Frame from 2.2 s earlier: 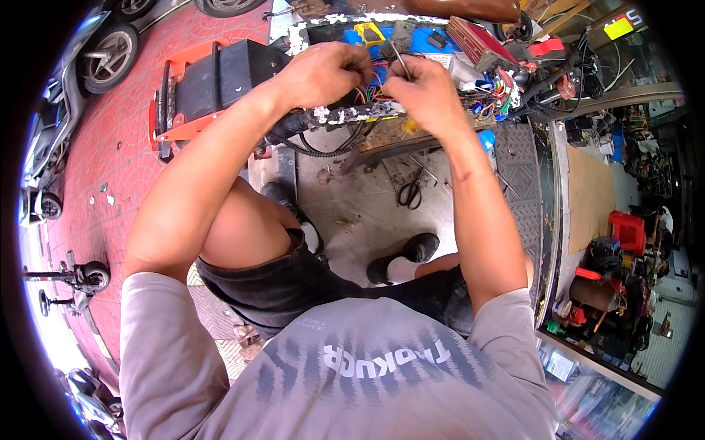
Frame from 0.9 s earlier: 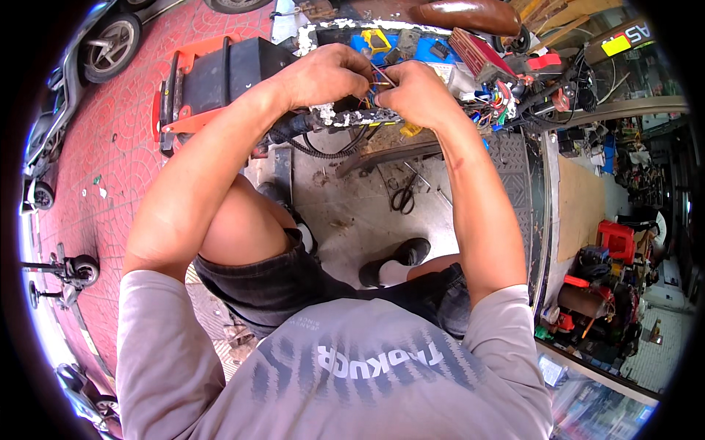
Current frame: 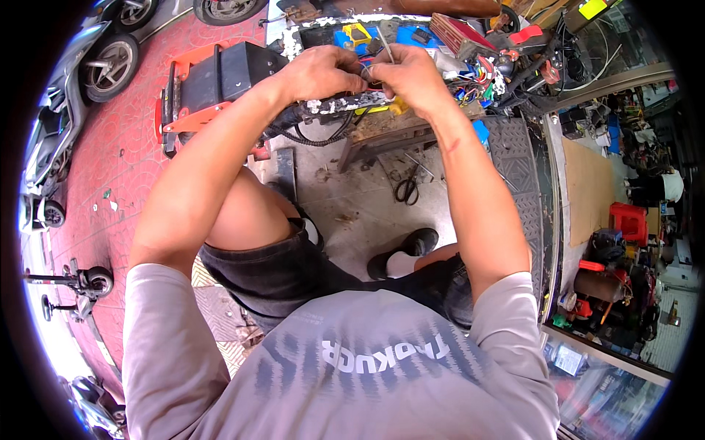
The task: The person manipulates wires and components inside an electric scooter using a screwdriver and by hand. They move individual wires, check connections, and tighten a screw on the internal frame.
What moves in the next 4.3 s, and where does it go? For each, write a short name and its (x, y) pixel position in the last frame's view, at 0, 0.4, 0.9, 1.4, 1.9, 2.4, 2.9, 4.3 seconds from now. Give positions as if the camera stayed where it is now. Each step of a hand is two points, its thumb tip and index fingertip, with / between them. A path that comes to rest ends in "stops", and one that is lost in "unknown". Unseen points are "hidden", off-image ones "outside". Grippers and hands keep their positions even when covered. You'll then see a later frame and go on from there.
yellow-handled screwdriver: (391, 59) (374, 66) (371, 71) (370, 71) (365, 64) (352, 61) (344, 60) (353, 65)
colored wires with ring terminals: (368, 77) (355, 72) (352, 78) (355, 80) (352, 79) (335, 75) stops
left hand: (351, 83)/(353, 77) (347, 66)/(352, 68) (348, 74)/(350, 71) (345, 78)/(351, 73) (344, 81)/(350, 81) (336, 147)/(330, 128) (365, 142)/(353, 120) (329, 143)/(334, 144)
right hand: (372, 71)/(374, 72) (366, 83)/(365, 82) (365, 83)/(368, 79) (367, 81)/(369, 76) (361, 89)/(363, 83) (359, 76)/(360, 75) (356, 81)/(356, 75) (347, 88)/(366, 79)

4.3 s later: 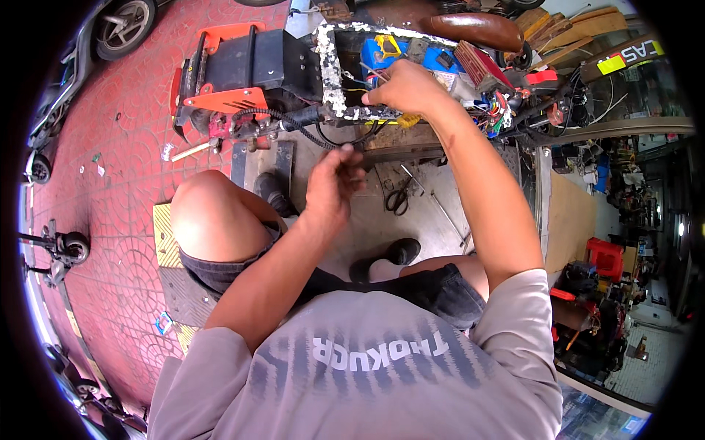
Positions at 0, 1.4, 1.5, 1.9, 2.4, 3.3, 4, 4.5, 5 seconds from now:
yellow-handled screwdriver: (381, 77) (397, 73) (394, 79) (403, 72) (401, 72) (413, 66) (401, 74) (403, 69) (414, 66)
colored wires with ring terminals: (360, 82) (361, 66) (360, 68) (384, 60) (382, 57) (393, 56) (383, 60) (376, 55) (387, 51)
black motor cable: (331, 145) (326, 147) (325, 147) (327, 150) (316, 137) (311, 123) (334, 119) (345, 120) (335, 125)
left hand: (345, 149)/(348, 150) (358, 139)/(358, 140) (359, 138)/(360, 141) (374, 134)/(373, 141) (350, 131)/(351, 135) (349, 121)/(351, 122) (366, 130)/(368, 134) (369, 134)/(372, 139) (367, 124)/(371, 125)
right hand: (372, 99)/(390, 93) (369, 81)/(379, 87) (369, 92)/(381, 95) (383, 71)/(385, 83) (382, 76)/(389, 89) (395, 69)/(403, 80) (388, 87)/(399, 95) (391, 80)/(403, 91) (396, 69)/(402, 80)

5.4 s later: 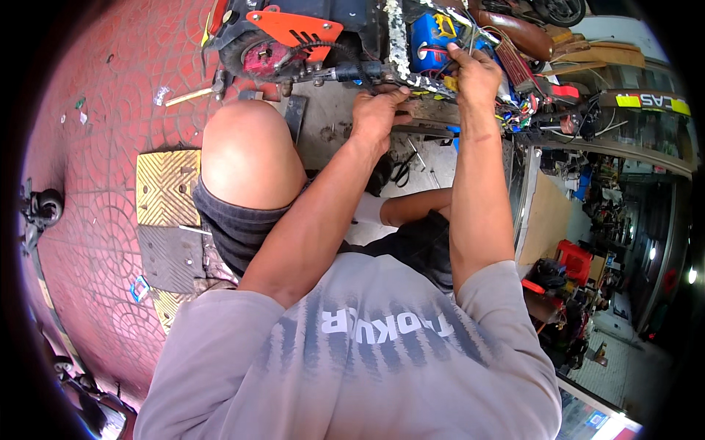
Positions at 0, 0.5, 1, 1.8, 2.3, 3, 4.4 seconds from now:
yellow-handled screwdriver: (470, 51) (438, 130) (429, 140) (401, 111) (403, 96) (404, 93) (406, 90)
black motor cable: (365, 79) (390, 95) (392, 88) (383, 89) (382, 82) (386, 83) (387, 82)
left hand: (404, 89)/(405, 90) (385, 79)/(394, 86) (377, 56)/(395, 86) (375, 51)/(399, 85) (383, 49)/(395, 71) (388, 49)/(404, 70) (394, 53)/(403, 71)
right hand: (450, 44)/(451, 57) (448, 93)/(428, 90) (434, 107)/(417, 92) (407, 113)/(393, 109) (403, 107)/(389, 108) (405, 105)/(394, 99) (403, 107)/(405, 108)

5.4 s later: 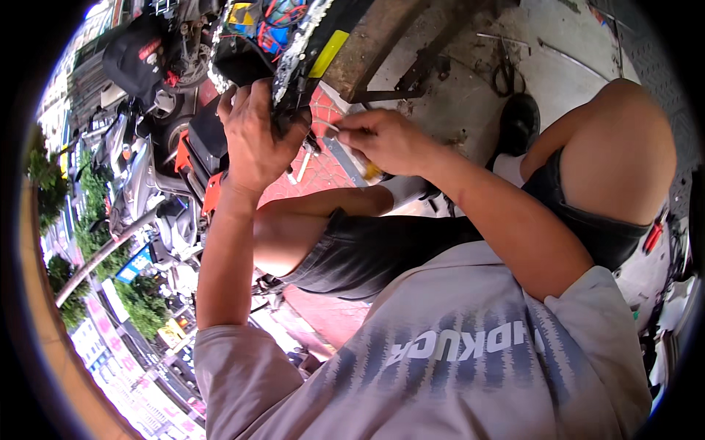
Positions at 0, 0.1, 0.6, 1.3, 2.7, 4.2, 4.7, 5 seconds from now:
yellow-handled screwdriver: (344, 135) (355, 146) (345, 122) (327, 105) hidden (333, 42) (332, 54) (342, 54)
black motor cable: (280, 119) (283, 117) (277, 112) (283, 115) (286, 109) (284, 112) (291, 114) (302, 113)
left hand: (301, 113)/(275, 78) (309, 110)/(276, 80) (290, 107)/(272, 79) (313, 112)/(272, 84) (308, 101)/(277, 84) (290, 116)/(297, 98) (297, 120)/(300, 100) (309, 107)/(320, 95)
right hand: (343, 133)/(341, 139) (363, 146)/(365, 148) (345, 116)/(345, 118) (329, 111)/(329, 112) (321, 108)/(319, 117) (277, 25)/(286, 22) (285, 37)/(290, 34) (301, 26)/(298, 26)

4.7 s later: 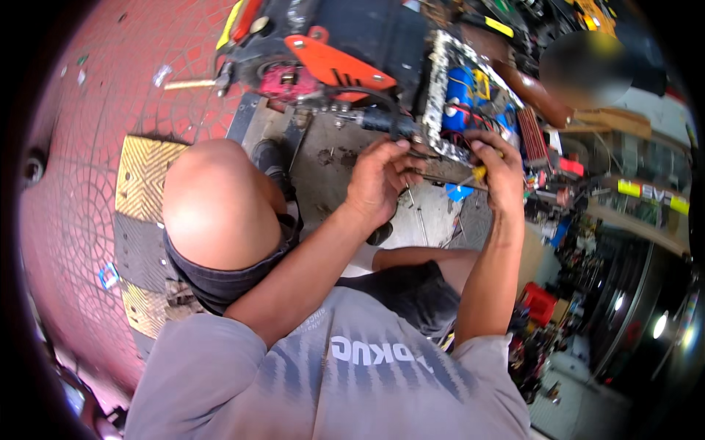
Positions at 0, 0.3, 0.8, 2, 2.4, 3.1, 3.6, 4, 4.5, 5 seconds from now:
yellow-handled screwdriver: (467, 178) (472, 188) (432, 180) (445, 209) (440, 203) (444, 190) (444, 189) (437, 207) (407, 211) (389, 213)
black motor cable: (394, 126) (389, 132) (388, 130) (405, 135) (408, 141) (412, 139) (414, 140) (412, 137) (410, 133) (392, 141)
left hand: (402, 143)/(415, 141) (412, 151)/(414, 150) (404, 135)/(412, 148) (389, 124)/(402, 131) (395, 125)/(409, 140) (413, 105)/(409, 129) (413, 106)/(409, 128) (421, 117)/(415, 139) (415, 115)/(415, 136) (405, 126)/(402, 147)
right hand: (478, 145)/(471, 136) (488, 164)/(483, 154) (443, 153)/(431, 154) (441, 173)/(427, 155) (441, 162)/(427, 152) (461, 145)/(436, 153) (466, 149)/(436, 153) (445, 173)/(421, 172) (358, 212)/(357, 211) (378, 205)/(378, 200)

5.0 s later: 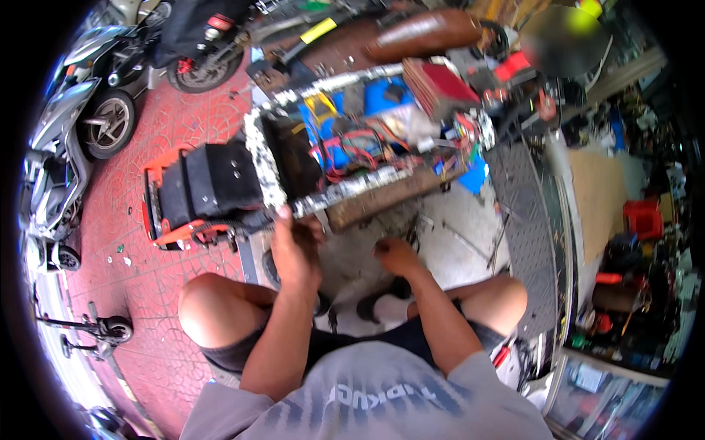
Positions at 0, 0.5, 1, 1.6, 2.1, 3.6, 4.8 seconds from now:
black motor cable: (283, 225) (278, 240) (307, 294) (281, 260) (284, 214) (275, 208) (276, 212)
small silver screw: hidden hidden (343, 61) (341, 127) (341, 215) hidden hidden
left hand: (279, 209)/(305, 217) (302, 223)/(317, 222) (361, 266)/(359, 247) (339, 239)/(339, 229) (300, 213)/(312, 199) (290, 210)/(305, 198) (289, 214)/(299, 207)
right hand: (375, 255)/(379, 248) (343, 54)/(352, 51) (352, 68)/(353, 64) (344, 50)/(344, 47) (346, 220)/(345, 213) (306, 212)/(308, 210) (309, 207)/(310, 210)

